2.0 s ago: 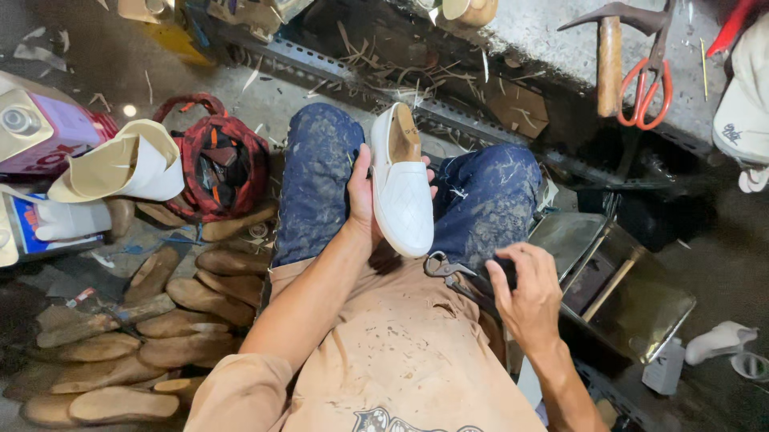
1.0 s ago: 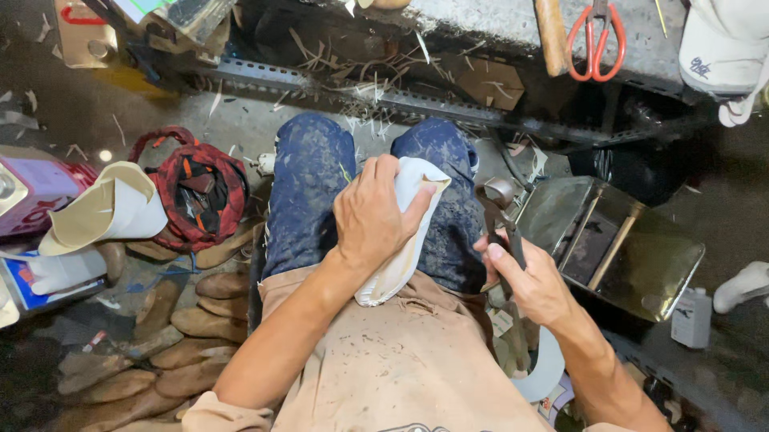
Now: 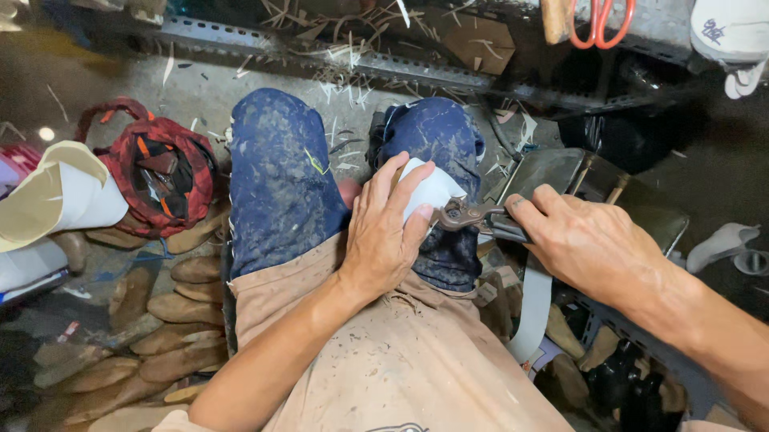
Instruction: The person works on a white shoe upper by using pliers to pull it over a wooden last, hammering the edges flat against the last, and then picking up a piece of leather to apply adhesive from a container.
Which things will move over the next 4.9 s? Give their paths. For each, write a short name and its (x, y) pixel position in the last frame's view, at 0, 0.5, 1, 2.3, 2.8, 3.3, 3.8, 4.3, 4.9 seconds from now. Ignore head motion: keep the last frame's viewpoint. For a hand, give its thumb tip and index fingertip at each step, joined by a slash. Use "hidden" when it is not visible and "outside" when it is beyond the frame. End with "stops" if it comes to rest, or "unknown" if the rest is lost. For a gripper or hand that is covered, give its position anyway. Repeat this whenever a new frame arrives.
white shoe upper on wooden last: (425, 198) (426, 202) (426, 204) (424, 198) (423, 203) (410, 216) (398, 199) (397, 214) (380, 217)
metal lasting pliers: (483, 220) (488, 237) (485, 247) (480, 250) (471, 245) (430, 295) (427, 265) stops
wooden-handled hammer: (555, 17) (555, 17) (555, 17) (555, 17) (555, 17) (555, 17) outside (496, 109) (543, 213)
left hand: (428, 214)/(429, 173) (437, 221)/(438, 177) (439, 217)/(443, 186) (435, 211)/(442, 180) (436, 216)/(439, 183) (435, 211)/(427, 179) (423, 203)/(384, 147) (422, 207)/(362, 138) (417, 196)/(393, 141)
right hand: (530, 246)/(523, 217) (517, 265)/(494, 231) (506, 281)/(503, 260) (497, 282)/(509, 271) (473, 260)/(491, 280) (440, 314)/(445, 297) outside (468, 145)/(494, 193) (512, 196)/(479, 219)

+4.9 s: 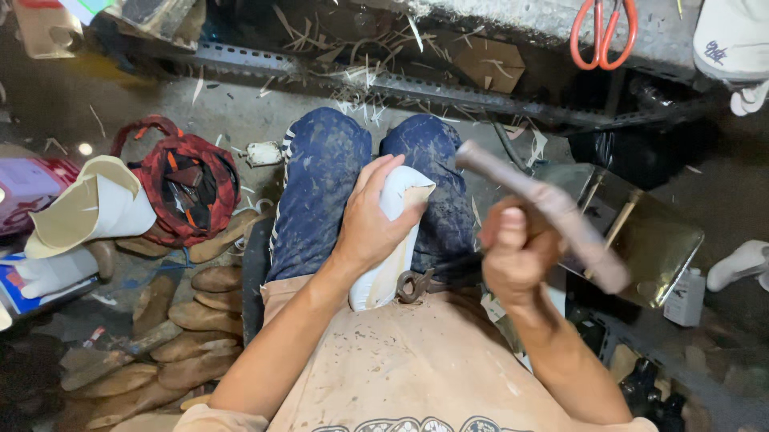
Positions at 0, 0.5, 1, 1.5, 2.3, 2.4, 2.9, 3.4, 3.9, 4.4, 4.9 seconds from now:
white shoe upper on wooden last: (390, 234) (385, 215) (364, 217) (362, 219) (361, 218) (360, 218) (359, 215) (364, 204) (371, 213) (371, 220) (394, 217)
wooden-handled hammer: (537, 228) (570, 199) (489, 220) (550, 227) (476, 220) (516, 229) (518, 223) (522, 250) (505, 233) (505, 249) (569, 177)
left hand: (425, 214)/(403, 164) (426, 191)/(398, 139) (402, 235)/(385, 179) (396, 230)/(381, 184) (400, 230)/(382, 187) (394, 221)/(379, 184) (396, 233)/(378, 183) (419, 223)/(387, 177) (443, 212)/(395, 177) (445, 226)/(396, 167) (458, 219)/(413, 165)
right hand: (513, 213)/(483, 235) (548, 201)/(542, 191) (456, 221)/(466, 212) (512, 214)/(514, 215) (444, 219)/(461, 233) (468, 211)/(483, 223) (482, 212)/(474, 232) (502, 250)/(508, 236) (491, 228)/(488, 226) (474, 239)/(478, 229) (495, 198)/(502, 199)

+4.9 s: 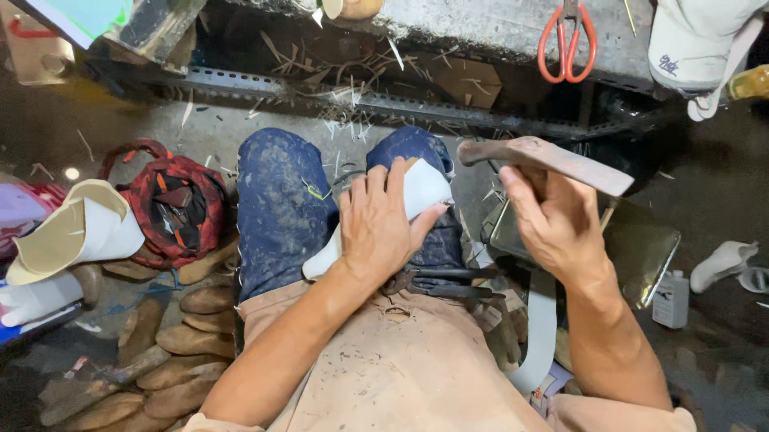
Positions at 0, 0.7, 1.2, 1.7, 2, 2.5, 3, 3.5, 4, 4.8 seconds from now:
white shoe upper on wooden last: (382, 218) (384, 234) (392, 221) (376, 213) (370, 212) (392, 239) (374, 251) (322, 200) (344, 215) (346, 200)
metal lasting pliers: (435, 282) (435, 282) (435, 282) (435, 282) (435, 282) (465, 290) (475, 269) (371, 290) (398, 283) (410, 244)
wooden-handled hammer: (543, 170) (519, 211) (531, 186) outside (523, 19) stops
left hand: (444, 219)/(399, 168) (458, 238)/(405, 176) (457, 223)/(402, 156) (385, 165)/(384, 137) (373, 150)/(380, 137) (396, 277)/(405, 240) (397, 283)/(367, 246) (281, 164)/(294, 125) (332, 179)/(345, 126) (326, 155)/(337, 106)
right hand: (477, 194)/(483, 195) (488, 226)/(478, 204) (502, 202)/(518, 230) (501, 13)/outside (449, 216)/(454, 209) (491, 280)/(440, 286) (467, 271)/(449, 277) (379, 300)/(335, 291) (411, 317)/(389, 301) (469, 271)/(439, 234)

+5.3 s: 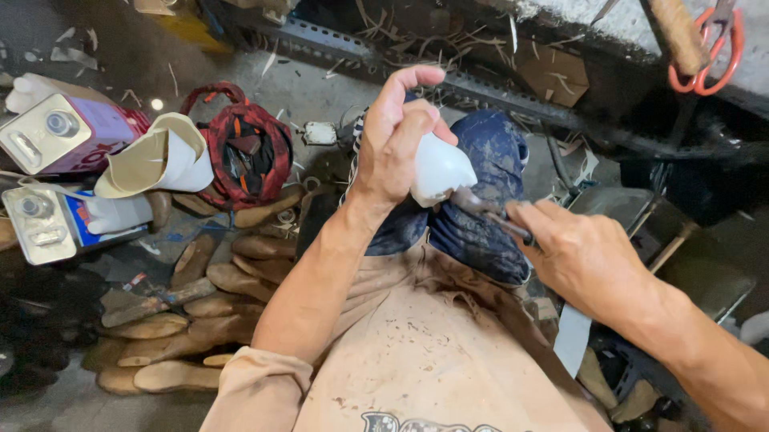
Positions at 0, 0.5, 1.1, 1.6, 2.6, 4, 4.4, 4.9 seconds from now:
white shoe upper on wooden last: (437, 170) (424, 186) (435, 187) (438, 191) (437, 194) stops
metal lasting pliers: (495, 216) (478, 227) (478, 216) (478, 240) (464, 251) (460, 257) (458, 244) (445, 263)
left hand: (431, 121)/(440, 86) (432, 206)/(436, 166) (425, 208)/(436, 175) (438, 215)/(449, 188) (428, 216)/(432, 187) (442, 226)/(444, 194) (423, 221)/(422, 187) (432, 237)/(429, 199)
right hand: (517, 246)/(518, 226) (496, 254)/(511, 238) (506, 239)/(495, 214) (492, 266)/(502, 249) (465, 271)/(454, 232) (476, 282)/(471, 255) (454, 264)/(466, 278) (450, 291)/(453, 277)

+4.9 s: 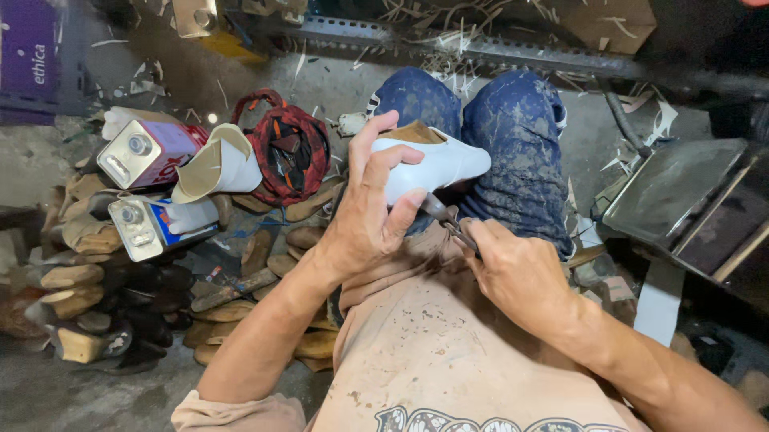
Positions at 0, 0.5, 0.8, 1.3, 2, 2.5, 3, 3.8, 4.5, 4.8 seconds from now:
white shoe upper on wooden last: (425, 160) (416, 147) (420, 147) (423, 147) (421, 153) (410, 156) (415, 165) (408, 162) (438, 144) (446, 147)
metal lasting pliers: (457, 229) (421, 270) (431, 213) (440, 194) (449, 205) (456, 224) (445, 231) (448, 228) (443, 194) (447, 211)
left hand: (419, 200)/(418, 162) (381, 159)/(373, 123) (372, 154)/(366, 123) (383, 165)/(375, 133) (387, 185)/(382, 149) (397, 202)/(395, 161) (403, 207)/(387, 166) (392, 198)/(372, 161) (394, 170)/(383, 139) (405, 181)/(391, 148)
right hand: (470, 258)/(472, 243) (430, 286)/(427, 277) (438, 233)/(418, 230) (444, 215)/(455, 243) (451, 236)/(427, 215) (463, 243)/(471, 227) (452, 260)/(455, 236) (462, 259)/(452, 233) (446, 210)/(431, 212) (448, 235)/(452, 237)

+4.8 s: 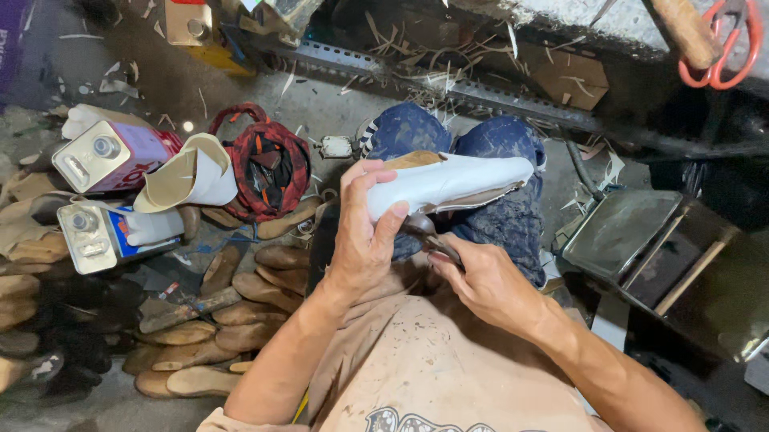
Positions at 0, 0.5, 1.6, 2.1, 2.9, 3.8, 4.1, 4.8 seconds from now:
white shoe upper on wooden last: (445, 184) (452, 183) (465, 182) (458, 182) (460, 177) (427, 195) (420, 215) (435, 204)
metal lasting pliers: (437, 242) (488, 304) stops
wooden-handled hammer: (680, 24) (680, 24) (531, 205) (507, 202) (435, 213) (535, 189) (563, 187) (550, 206)
left hand: (405, 213)/(392, 180) (402, 199)/(396, 174) (373, 179)/(430, 164) (369, 177)/(426, 160) (371, 169)/(430, 157) (340, 156)/(409, 147) (472, 202)/(454, 174) (481, 201)/(467, 173)
right hand: (437, 266)/(439, 268) (479, 335)/(482, 290) (501, 210)/(496, 215) (491, 203)/(481, 234) (436, 219)/(450, 212) (518, 198)/(512, 211) (550, 196)/(543, 182) (528, 216)/(525, 193)

